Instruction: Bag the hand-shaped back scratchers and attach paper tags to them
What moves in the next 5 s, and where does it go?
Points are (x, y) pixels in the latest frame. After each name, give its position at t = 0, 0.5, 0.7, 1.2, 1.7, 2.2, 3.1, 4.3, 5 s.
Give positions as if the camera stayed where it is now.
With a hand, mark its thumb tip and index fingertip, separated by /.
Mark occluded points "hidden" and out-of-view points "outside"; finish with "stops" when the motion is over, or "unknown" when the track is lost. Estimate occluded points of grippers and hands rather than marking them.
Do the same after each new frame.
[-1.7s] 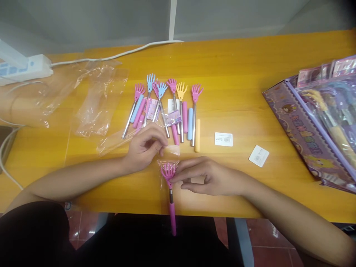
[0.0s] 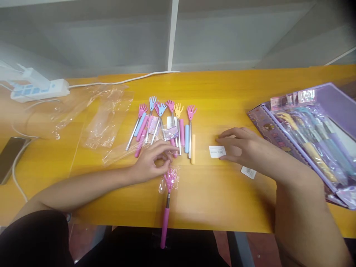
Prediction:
pink back scratcher in clear bag: (167, 204) (167, 204) (167, 204) (168, 206) (169, 208) (169, 205) (168, 207) (171, 207) (172, 211)
purple and white paper tag: (217, 151) (215, 146) (203, 154) (198, 148) (207, 151) (187, 153) (184, 155) (186, 158) (182, 160)
left hand: (169, 161)/(180, 152) (169, 161)/(180, 151) (169, 162)/(181, 151) (169, 170)/(184, 151) (171, 174)/(188, 152) (168, 165)/(186, 152) (165, 161)/(185, 150) stops
right hand: (219, 154)/(214, 144) (211, 151)/(219, 154) (202, 158)/(210, 163) (205, 150)/(197, 144) (209, 152)/(213, 141) (194, 155)/(192, 150) (190, 158)/(187, 148) (191, 161)/(186, 150) (190, 162)/(180, 150)

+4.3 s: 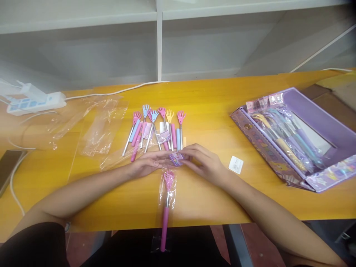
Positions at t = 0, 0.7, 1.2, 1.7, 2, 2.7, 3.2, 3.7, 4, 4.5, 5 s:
pink back scratcher in clear bag: (167, 205) (167, 208) (168, 208) (167, 208) (165, 213) (169, 212) stops
purple and white paper tag: (177, 159) (174, 160) (172, 165) (173, 165) (173, 169) stops
left hand: (159, 165)/(177, 153) (160, 164)/(179, 153) (160, 167)/(178, 152) (168, 167)/(180, 154) (170, 167)/(176, 161) (170, 169)/(172, 163) (172, 171)/(174, 164) stops
right hand: (183, 161)/(177, 152) (182, 162)/(172, 152) (182, 164)/(169, 162) (181, 158)/(177, 147) (180, 158)/(178, 156) (182, 157)/(180, 155) (183, 158)/(182, 156) stops

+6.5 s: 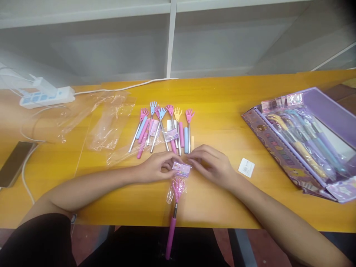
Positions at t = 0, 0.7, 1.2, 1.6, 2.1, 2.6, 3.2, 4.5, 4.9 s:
pink back scratcher in clear bag: (175, 213) (174, 209) (169, 205) (162, 205) (167, 205) (174, 211) (184, 199) (325, 143) (328, 140)
purple and white paper tag: (181, 169) (179, 165) (179, 165) (178, 168) (182, 164) (176, 166) (165, 152) (293, 99) (296, 99)
left hand: (177, 173)/(183, 164) (177, 169)/(179, 159) (178, 164)/(178, 160) (177, 165)/(180, 164) (175, 163)/(181, 162) (179, 167)/(174, 164) (167, 150)/(160, 149) (173, 165)/(166, 178) (175, 173)/(166, 179)
right hand: (190, 160)/(187, 158) (188, 172)/(184, 171) (192, 171)/(183, 171) (189, 176)/(182, 176) (185, 165)/(183, 161) (184, 169)/(179, 156) (182, 195)/(182, 192) (316, 115)/(319, 130) (231, 127)/(231, 132)

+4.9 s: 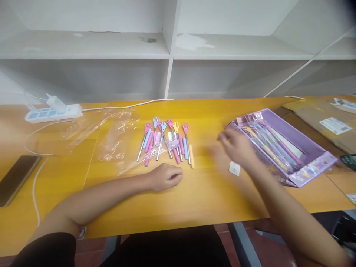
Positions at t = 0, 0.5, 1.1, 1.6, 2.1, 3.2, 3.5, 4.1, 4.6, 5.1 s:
pink scratcher claw with telescopic metal shaft: (187, 142) (188, 140) (202, 137) (190, 136) (186, 143) (188, 153) (186, 161) (215, 139) (213, 145) (226, 145)
pink handle grip: (181, 144) (181, 144) (181, 144) (181, 144) (181, 145) (182, 161) (179, 166) (180, 165) (180, 168) (179, 164)
left hand: (181, 177)/(174, 182) (181, 177)/(173, 181) (182, 177)/(174, 182) (182, 178)/(175, 183) (182, 178)/(176, 183) (182, 165)/(178, 171) (186, 169)/(180, 168) (183, 166)/(179, 175) (183, 166)/(177, 178) (181, 163)/(179, 174)
right hand: (221, 136)/(221, 141) (187, 143)/(192, 144) (199, 136)/(201, 141) (184, 150)/(187, 136) (180, 156)/(180, 130) (182, 171)/(180, 141) (179, 180)/(178, 149) (214, 137)/(204, 148) (213, 141)/(206, 149) (218, 146)/(207, 153)

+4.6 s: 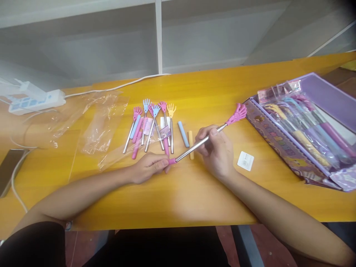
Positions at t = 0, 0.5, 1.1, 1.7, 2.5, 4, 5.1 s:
pink scratcher claw with telescopic metal shaft: (211, 135) (228, 136) (223, 137) (211, 144) (212, 141) (195, 153) (192, 157)
left hand: (170, 162)/(166, 174) (169, 157)/(168, 169) (170, 158)/(169, 169) (169, 159)/(169, 171) (171, 160)/(176, 162) (170, 164)/(177, 158) (173, 166)/(180, 166)
right hand: (211, 129)/(202, 139) (216, 137)/(202, 145) (206, 141)/(192, 150) (189, 149)/(180, 159) (241, 114)/(238, 116) (202, 143)/(197, 144) (193, 147)/(192, 152)

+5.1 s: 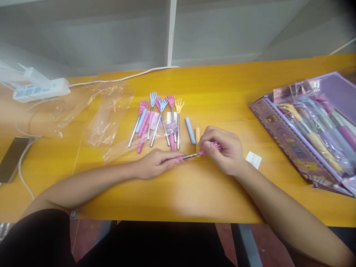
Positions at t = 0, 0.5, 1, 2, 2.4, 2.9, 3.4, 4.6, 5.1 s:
pink scratcher claw with telescopic metal shaft: (199, 154) (187, 152) (187, 154) (210, 141) (228, 140) (234, 161) (259, 139) (269, 139) (264, 138)
pink handle grip: (172, 160) (163, 167) (153, 174) (154, 174) (150, 180) (128, 221) (152, 174) stops
left hand: (179, 162)/(185, 162) (178, 161)/(170, 170) (181, 164)/(167, 171) (181, 161)/(167, 171) (179, 172)/(164, 180) (151, 226)/(139, 230) (180, 169)/(169, 179) (181, 167)/(176, 177) (181, 167)/(176, 177)
right hand: (202, 143)/(200, 148) (202, 142)/(194, 141) (191, 149)/(189, 162) (241, 115)/(248, 136) (293, 100)/(289, 118) (346, 92)/(333, 113) outside/(354, 115) outside outside/(349, 114)

